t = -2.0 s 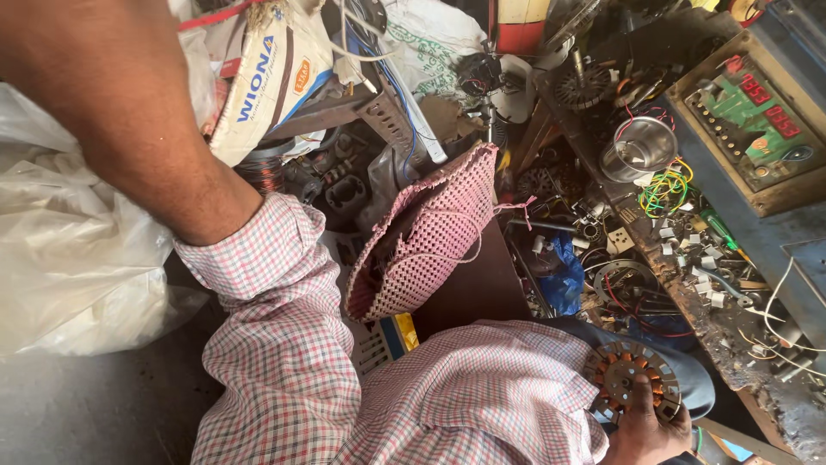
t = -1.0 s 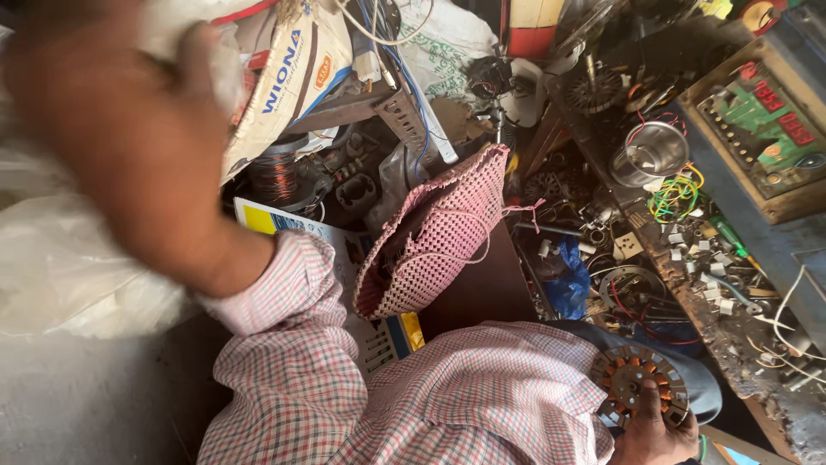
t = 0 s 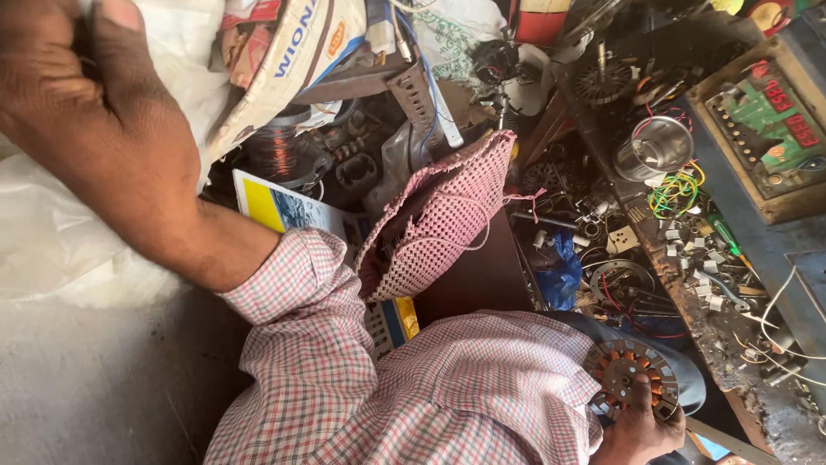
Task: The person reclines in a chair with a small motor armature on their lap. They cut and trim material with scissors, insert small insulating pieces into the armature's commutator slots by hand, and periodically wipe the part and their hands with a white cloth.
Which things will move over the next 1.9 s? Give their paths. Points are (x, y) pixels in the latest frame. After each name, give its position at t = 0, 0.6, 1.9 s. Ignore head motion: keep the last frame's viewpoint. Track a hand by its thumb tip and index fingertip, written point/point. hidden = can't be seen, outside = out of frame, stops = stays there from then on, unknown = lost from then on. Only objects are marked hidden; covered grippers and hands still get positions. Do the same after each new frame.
translucent white plastic bag: (77, 220) (85, 221) (98, 236)
printed WIONA bag: (297, 52) (294, 56) (276, 41)
left hand: (132, 38)/(125, 42) (199, 80)/(203, 56) (185, 57)/(182, 33)
right hand: (641, 376)/(652, 376) (643, 376)/(654, 374) (651, 389)/(662, 389)

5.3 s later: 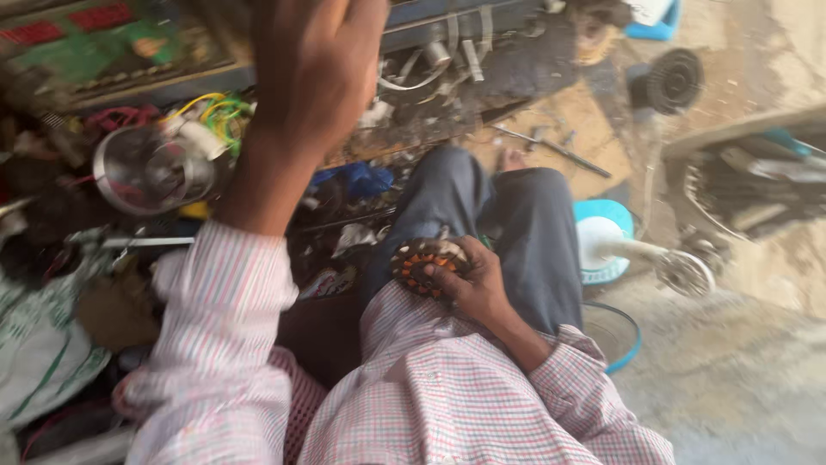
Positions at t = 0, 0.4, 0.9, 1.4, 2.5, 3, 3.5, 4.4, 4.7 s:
round copper-wound motor armature: (430, 266) (456, 295) (452, 299) (452, 299) (433, 279) (427, 281) (424, 279) (457, 300) (457, 300)
orange-handled scissors: hidden hidden hidden hidden hidden hidden outside (542, 255) (515, 278)
small white insulating piece: hidden (474, 240) (482, 236) (489, 255) hidden hidden hidden hidden (495, 240)
left hand: (371, 45)/(370, 37) (475, 239)/(478, 232) (481, 240)/(486, 227) (480, 256)/(481, 248) (207, 181)/(210, 173) unknown
right hand: (430, 273)/(437, 256) (457, 288)/(459, 250) (489, 246)/(486, 237) (526, 235)/(530, 225) (439, 281)/(450, 253) (432, 279)/(440, 253) (428, 280)/(436, 247) (545, 254)/(536, 219) (512, 293)/(515, 246)

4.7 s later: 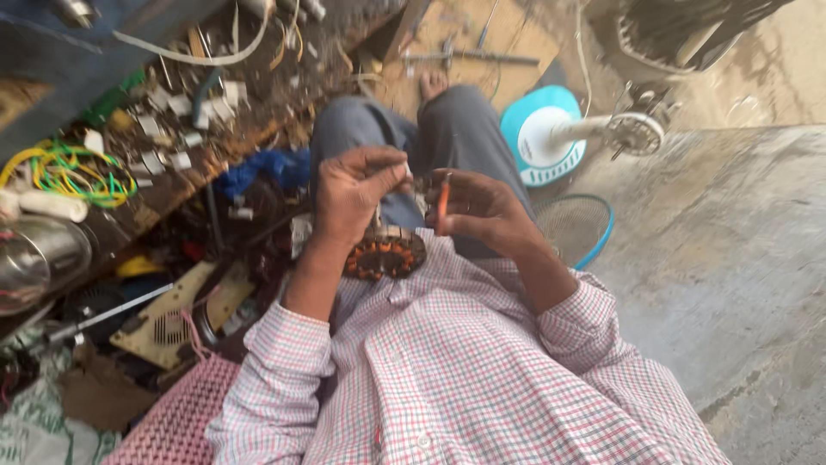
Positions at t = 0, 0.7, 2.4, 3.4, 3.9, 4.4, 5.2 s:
orange-handled scissors: (443, 204) (420, 207) hidden (391, 202) (399, 209) (400, 217) (402, 222)
small white insulating piece: (408, 173) (402, 168) hidden (367, 164) (375, 170) (383, 176) (384, 178)
left hand: (402, 170)/(403, 157) (397, 166)/(382, 145) (382, 203)/(383, 192) (364, 165)/(352, 136) (370, 164)/(355, 135) (378, 177)/(360, 146) (379, 180)/(362, 153)
right hand: (444, 221)/(433, 170) (422, 234)/(408, 188) outside (396, 229)/(388, 181) (400, 230)/(391, 186) (404, 247)/(395, 197) (402, 252)/(395, 198)

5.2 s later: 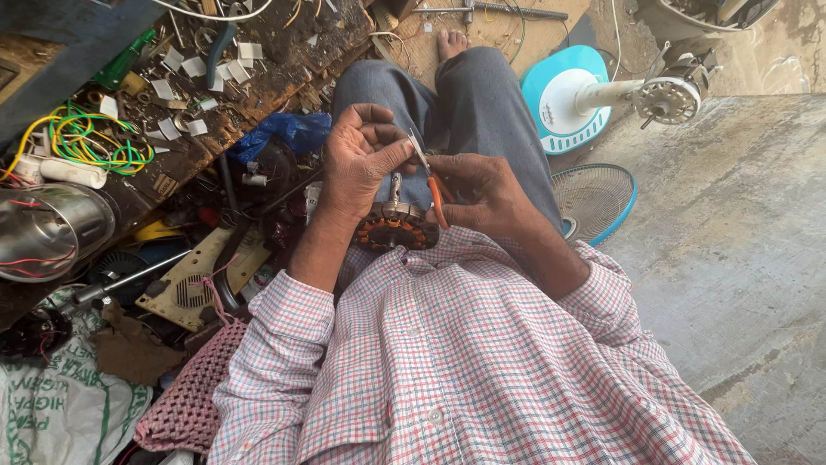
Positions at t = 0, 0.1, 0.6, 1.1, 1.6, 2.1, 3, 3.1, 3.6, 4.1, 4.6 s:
round copper-wound motor armature: (396, 229) (396, 229) (396, 229) (396, 229) (396, 229) (396, 229) (396, 229) (396, 229) (396, 229) (380, 222) (385, 218)
orange-handled scissors: (432, 187) (433, 188) (448, 162) (428, 179) (431, 179) (482, 169) (504, 206) (506, 211) (518, 231) stops
small white insulating piece: (412, 141) (410, 141) (398, 135) (407, 134) (408, 136) (390, 131) (424, 158) (426, 160) (421, 150) (370, 137) (376, 226)
left hand: (407, 143)/(389, 114) (406, 143)/(389, 116) (402, 140)/(395, 110) (401, 133)/(387, 113) (403, 136)/(388, 118) (399, 136)/(394, 109) (420, 157)/(405, 134) (420, 160)/(405, 140) (420, 156)/(398, 133) (368, 140)/(368, 130) (373, 233)/(369, 225)
right hand: (430, 218)/(423, 162) (433, 218)/(423, 165) (440, 196)/(437, 145) (426, 213)/(422, 157) (430, 211)/(423, 162) (481, 193)/(488, 153) (433, 168)/(431, 155) (433, 171)/(431, 158) (430, 163)/(427, 149) (391, 232)/(388, 191) (401, 231)/(394, 211)

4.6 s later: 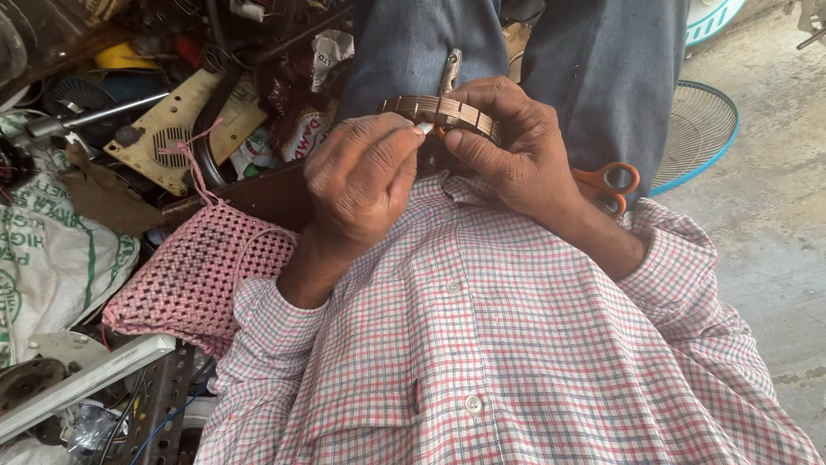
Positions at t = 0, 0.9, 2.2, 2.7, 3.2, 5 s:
round copper-wound motor armature: (441, 121) (436, 127) (432, 107) (417, 70) (432, 81) (424, 73)
left hand: (416, 136)/(416, 127) (432, 146)/(432, 134) (411, 126)/(402, 104) (407, 95)/(420, 81) (401, 91)/(416, 90) unknown
right hand: (454, 140)/(449, 108) (444, 151)/(446, 120) (433, 128)/(438, 88) (421, 109)/(424, 49) (452, 103)/(444, 61) (440, 75)/(439, 41)

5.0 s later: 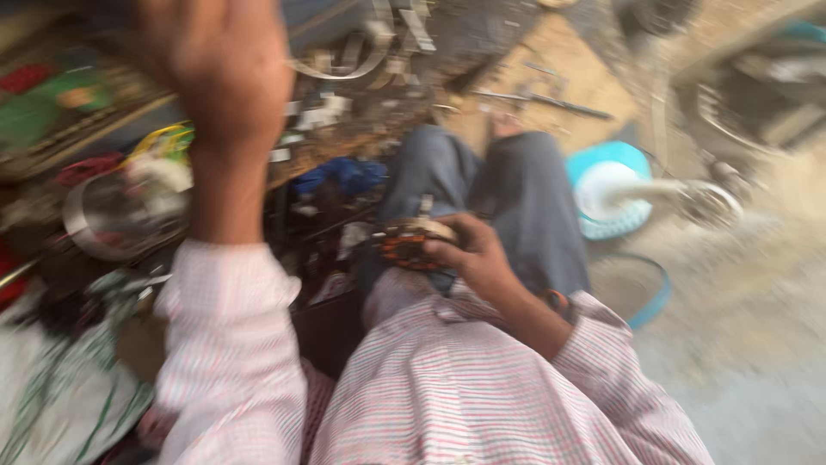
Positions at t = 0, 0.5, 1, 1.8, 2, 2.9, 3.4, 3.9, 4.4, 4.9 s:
round copper-wound motor armature: (417, 244) (437, 255) stops
orange-handled scissors: (559, 304) hidden hidden (485, 233) (485, 236) (495, 234) (539, 246) (556, 343) stops
small white insulating piece: hidden (466, 187) (480, 189) (479, 190) (479, 192) (487, 195) (474, 190) (488, 203) (478, 192) (480, 187)
left hand: (251, 27)/(251, 8) (468, 183)/(468, 169) (476, 185)/(471, 167) (476, 187)/(465, 163) (477, 189)/(466, 165) (485, 194)/(476, 171) (468, 191)/(470, 167) (477, 201)/(485, 189) (473, 198)/(476, 172) (473, 191)/(468, 168)
right hand: (429, 248)/(428, 229) (474, 285)/(478, 255) (544, 330)/(529, 308) (471, 268)/(477, 212) (469, 271)/(474, 215) (480, 266)/(487, 216) (522, 262)/(533, 233) (490, 218)/(497, 199) (483, 208)/(483, 193) (483, 196)/(485, 186)

